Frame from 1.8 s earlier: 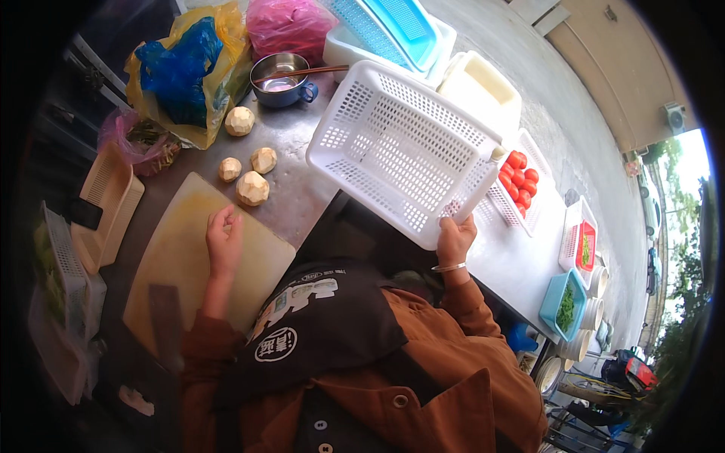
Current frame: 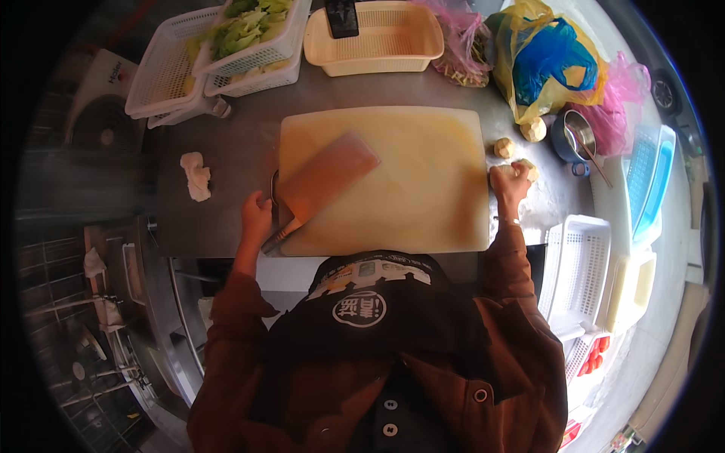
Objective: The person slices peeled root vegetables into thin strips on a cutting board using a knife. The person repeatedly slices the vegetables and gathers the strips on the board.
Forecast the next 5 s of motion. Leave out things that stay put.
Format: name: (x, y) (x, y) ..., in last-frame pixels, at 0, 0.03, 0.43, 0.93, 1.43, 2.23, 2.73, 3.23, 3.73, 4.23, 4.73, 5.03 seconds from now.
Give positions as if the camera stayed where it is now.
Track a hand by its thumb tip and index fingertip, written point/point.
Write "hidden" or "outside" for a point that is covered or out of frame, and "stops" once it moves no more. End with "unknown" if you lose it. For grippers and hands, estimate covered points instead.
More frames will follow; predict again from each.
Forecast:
steel cleaver: (325, 181) (325, 181) (328, 178) (330, 175) (395, 192) (353, 168) (301, 180) (338, 168) (340, 170) (382, 116) (350, 202) (373, 179)
small white cloth: (196, 176) (196, 176) (196, 176) (196, 176) (196, 176) (196, 176) (196, 176) (200, 162) (302, 109) (230, 178) (216, 211) (216, 211)
large peeled root vegetable: (505, 176) (505, 176) (411, 210) (418, 211) stops
left hand: (269, 202)/(262, 196) (269, 197)/(261, 192) (303, 218)/(293, 194) (308, 222)/(303, 206) (352, 229)/(343, 231) (326, 219)/(318, 225) (266, 200)/(272, 180) (219, 170)/(210, 160) (306, 153)/(297, 122) (238, 180)/(228, 166) (327, 217)/(317, 204) (345, 212)/(333, 217)
right hand: (495, 170)/(515, 166) (493, 170)/(513, 166) (410, 223)/(416, 194) (413, 229)/(433, 195) (436, 220)/(444, 210) (426, 227)/(440, 208) (331, 186)/(320, 172) (343, 156)/(343, 155) (336, 160)/(340, 163) (372, 142)/(369, 138) (367, 211)/(358, 206) (444, 204)/(455, 184)

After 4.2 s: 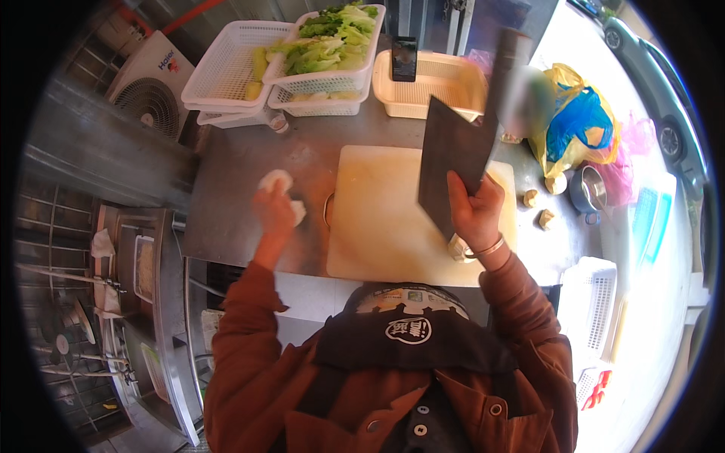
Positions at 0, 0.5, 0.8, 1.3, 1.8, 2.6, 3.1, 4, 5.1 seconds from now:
steel cleaver: (458, 159) (411, 230) (423, 214) (431, 221) (473, 236) (463, 239) (468, 234) (472, 233) (477, 233)
small white cloth: (281, 193) (260, 222) stops
left hand: (291, 195)/(284, 179) (383, 242)/(376, 229) (395, 241)/(382, 245) (398, 251)/(390, 251) (406, 267)/(406, 262) (413, 269)/(411, 265) (427, 263)/(418, 258) (432, 260)/(422, 258) (436, 263)/(424, 261)
right hand: (447, 179)/(445, 175) (422, 241)/(415, 235) (485, 242)/(496, 225) (449, 265)/(458, 242) (450, 252)/(455, 241) (443, 264)/(450, 252) stops

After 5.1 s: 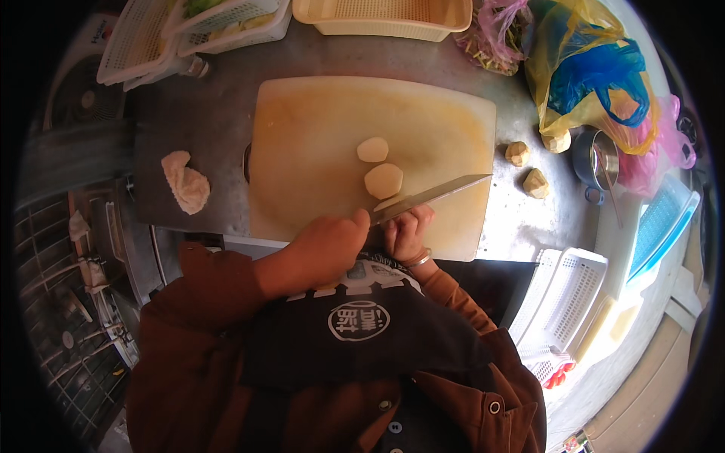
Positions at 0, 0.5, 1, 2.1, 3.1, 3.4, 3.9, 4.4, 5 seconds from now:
steel cleaver: (426, 198) (426, 195) (399, 163) (314, 142) (312, 147) stops
small round vegetable slice: (373, 149) (373, 149) (373, 149) (367, 138) (399, 171) (409, 155) (375, 137) (375, 129) (373, 132)
wide round vegetable slices: (383, 180) (383, 180) (383, 180) (383, 180) (383, 180) (383, 180) (383, 180) (383, 180) (366, 174)
left hand: (363, 235)/(348, 232) (361, 235)/(359, 227) (356, 205)/(346, 201) (290, 204)/(281, 206) stops
right hand: (388, 220)/(396, 213) (387, 219)/(396, 211) (381, 219)/(390, 195) (375, 139)/(373, 120) (407, 167)/(397, 157) (411, 158)/(408, 155) (378, 131)/(377, 126) (375, 122)/(375, 119) (372, 171)/(386, 155)

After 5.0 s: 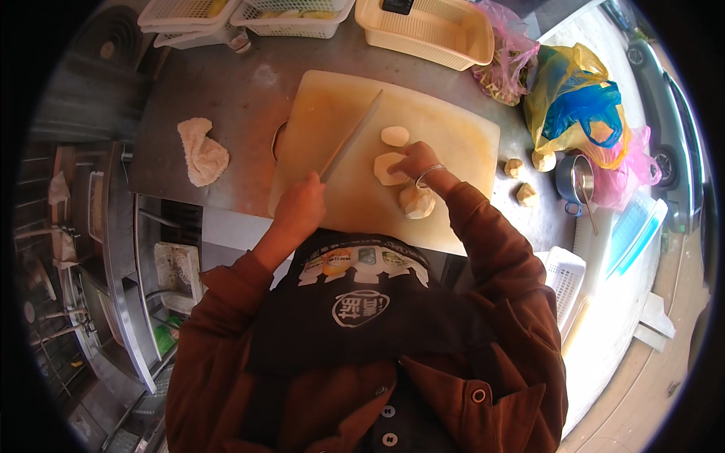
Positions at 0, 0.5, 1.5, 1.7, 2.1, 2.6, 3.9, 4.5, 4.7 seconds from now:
steel cleaver: (351, 137) (351, 136) (339, 120) (344, 121) (349, 128) (366, 129) (376, 124) (375, 126) (380, 120)
wide round vegetable slices: (391, 169) (395, 141) (347, 148) (347, 149) (350, 149) (345, 152) stops
left hand: (322, 186)/(312, 188) (323, 186)/(313, 189) (308, 163)/(297, 164) (309, 165)/(299, 164) (308, 169)/(301, 165) (311, 166)/(317, 158) (322, 161)/(328, 154) stops
right hand: (391, 170)/(402, 159) (392, 137)/(399, 124) (351, 166)/(351, 132) (348, 165)/(346, 136) (361, 156)/(364, 145) (359, 156)/(350, 151) (356, 157)/(348, 143) (359, 157)/(351, 146) (358, 158)/(351, 149)

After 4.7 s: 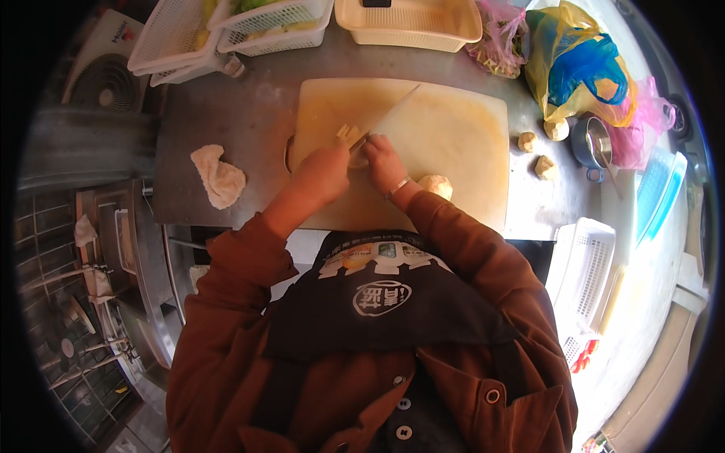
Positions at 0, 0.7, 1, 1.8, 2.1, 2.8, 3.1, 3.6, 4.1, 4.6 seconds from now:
bunch of thin vegetable strips: (349, 135) (349, 135) (349, 135) (349, 135) (349, 135) (349, 135) (349, 135) (349, 135) (349, 135) (365, 145)
left hand: (335, 170)/(338, 160) (339, 172)/(342, 164) (341, 169)/(342, 161) (342, 170)/(343, 161) (346, 169)/(347, 162) (350, 171)/(349, 162) (349, 168)/(347, 160) (351, 167)/(349, 160) (353, 165)/(349, 157) (348, 152)/(341, 145)
right hand: (370, 157)/(361, 149) (372, 162)/(364, 156) stops

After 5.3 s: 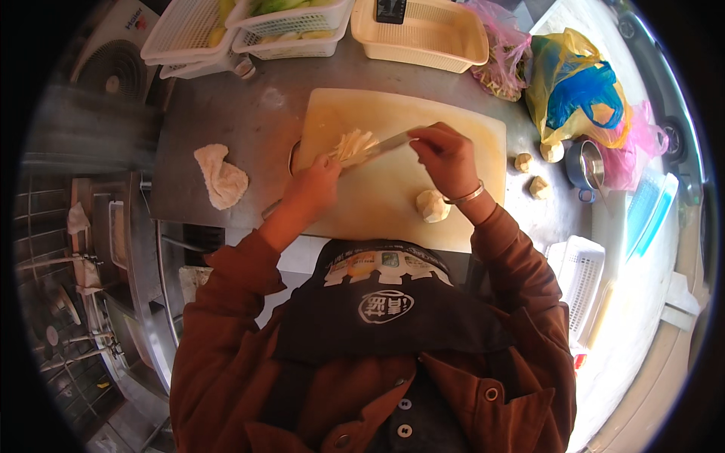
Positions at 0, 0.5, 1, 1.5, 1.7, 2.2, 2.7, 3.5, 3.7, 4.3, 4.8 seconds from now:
steel cleaver: (374, 151) (376, 164) (364, 184) (400, 189) (400, 188) (394, 157) (415, 171) (428, 190) (429, 198) (431, 197) (435, 195)
large peeled root vegetable: (432, 205) (432, 205) (432, 205) (432, 205) (432, 205) (432, 205) (404, 210) stops
bunch of thin vegetable strips: (355, 145) (354, 151) (378, 127) stops
left hand: (333, 180)/(331, 175) (340, 189)/(341, 190) (318, 213)/(317, 210) (357, 216)/(355, 211) (365, 209)/(364, 205) (353, 195)/(347, 192) (365, 210)/(364, 204) (373, 222)/(376, 216) (367, 232)/(368, 229) (370, 232)/(372, 229) (374, 228)/(376, 225)
right hand: (412, 150)/(409, 144) (361, 182)/(350, 175) (392, 119)/(391, 115) (467, 112)/(469, 114) (407, 130)/(401, 125) (422, 209)/(452, 186) (404, 214)/(406, 208) (406, 221)/(397, 208) (406, 219)/(397, 206) (406, 218)/(399, 207) (404, 222)/(400, 212)

